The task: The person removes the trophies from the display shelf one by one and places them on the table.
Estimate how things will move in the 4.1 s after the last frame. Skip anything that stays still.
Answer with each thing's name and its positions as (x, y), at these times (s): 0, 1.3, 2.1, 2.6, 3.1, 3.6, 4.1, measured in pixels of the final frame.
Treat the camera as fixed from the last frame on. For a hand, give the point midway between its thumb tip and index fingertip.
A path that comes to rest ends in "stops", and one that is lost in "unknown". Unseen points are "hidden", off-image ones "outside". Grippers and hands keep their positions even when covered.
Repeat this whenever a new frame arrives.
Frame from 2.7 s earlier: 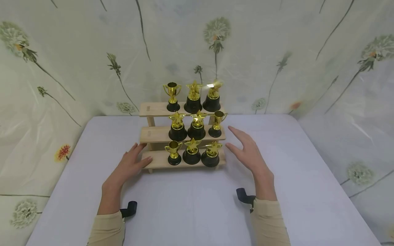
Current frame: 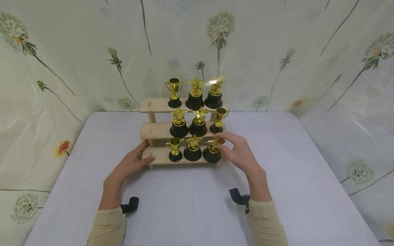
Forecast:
gold star trophy with black base: (213, 151) (215, 149) (224, 147) (228, 143) (231, 141) (232, 137) (232, 132)
right hand: (221, 141) (224, 139) (234, 135) (239, 132) (242, 130) (243, 127) (242, 123)

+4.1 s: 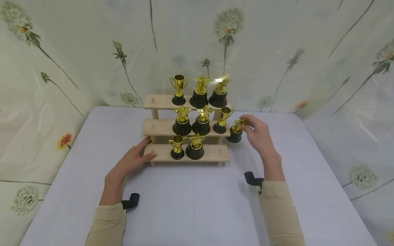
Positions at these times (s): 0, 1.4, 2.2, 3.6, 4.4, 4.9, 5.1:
gold star trophy with black base: (236, 132) (231, 121) stops
right hand: (246, 123) (240, 112) (238, 113) (239, 111) (240, 112) (241, 116) (240, 119)

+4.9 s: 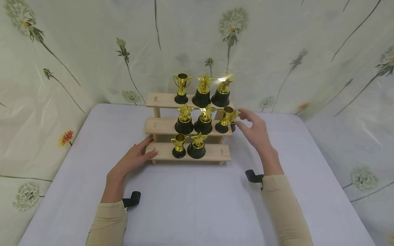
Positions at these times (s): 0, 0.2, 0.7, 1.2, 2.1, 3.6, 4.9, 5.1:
gold star trophy with black base: (197, 146) (197, 146) (197, 146) (197, 146) (197, 146) (198, 146) (211, 146) (214, 145)
right hand: (243, 116) (243, 119) (242, 124) (237, 129) (223, 135) (206, 136) (221, 134) (225, 135)

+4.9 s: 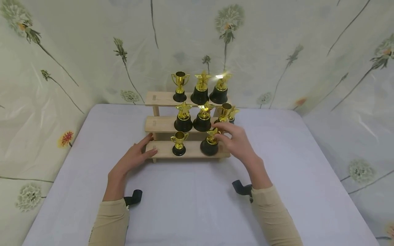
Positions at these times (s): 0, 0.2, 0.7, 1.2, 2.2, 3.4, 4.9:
gold star trophy with black base: (210, 143) (213, 142) (221, 142) (227, 141) (235, 135) (241, 129) (244, 120)
right hand: (220, 131) (223, 131) (231, 130) (237, 130) (246, 124) (252, 120) (255, 111)

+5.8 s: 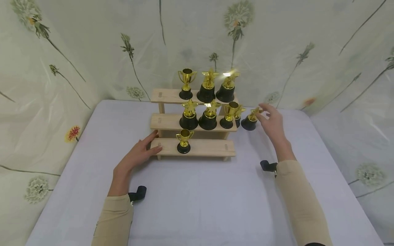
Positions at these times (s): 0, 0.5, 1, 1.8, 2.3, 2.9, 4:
right hand: (263, 109) (265, 109) (262, 112) (248, 123) (239, 128) (226, 130) (203, 132)

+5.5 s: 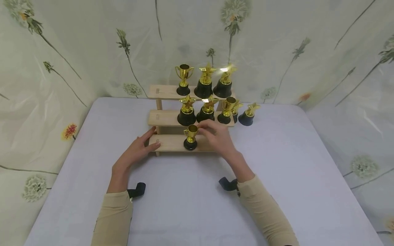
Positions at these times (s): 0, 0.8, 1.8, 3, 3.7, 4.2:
gold cup trophy with black base: (191, 138) (206, 135) (218, 134) (235, 132) (242, 128) (247, 128)
right hand: (205, 129) (221, 127) (233, 127) (250, 124) (258, 121) (263, 121)

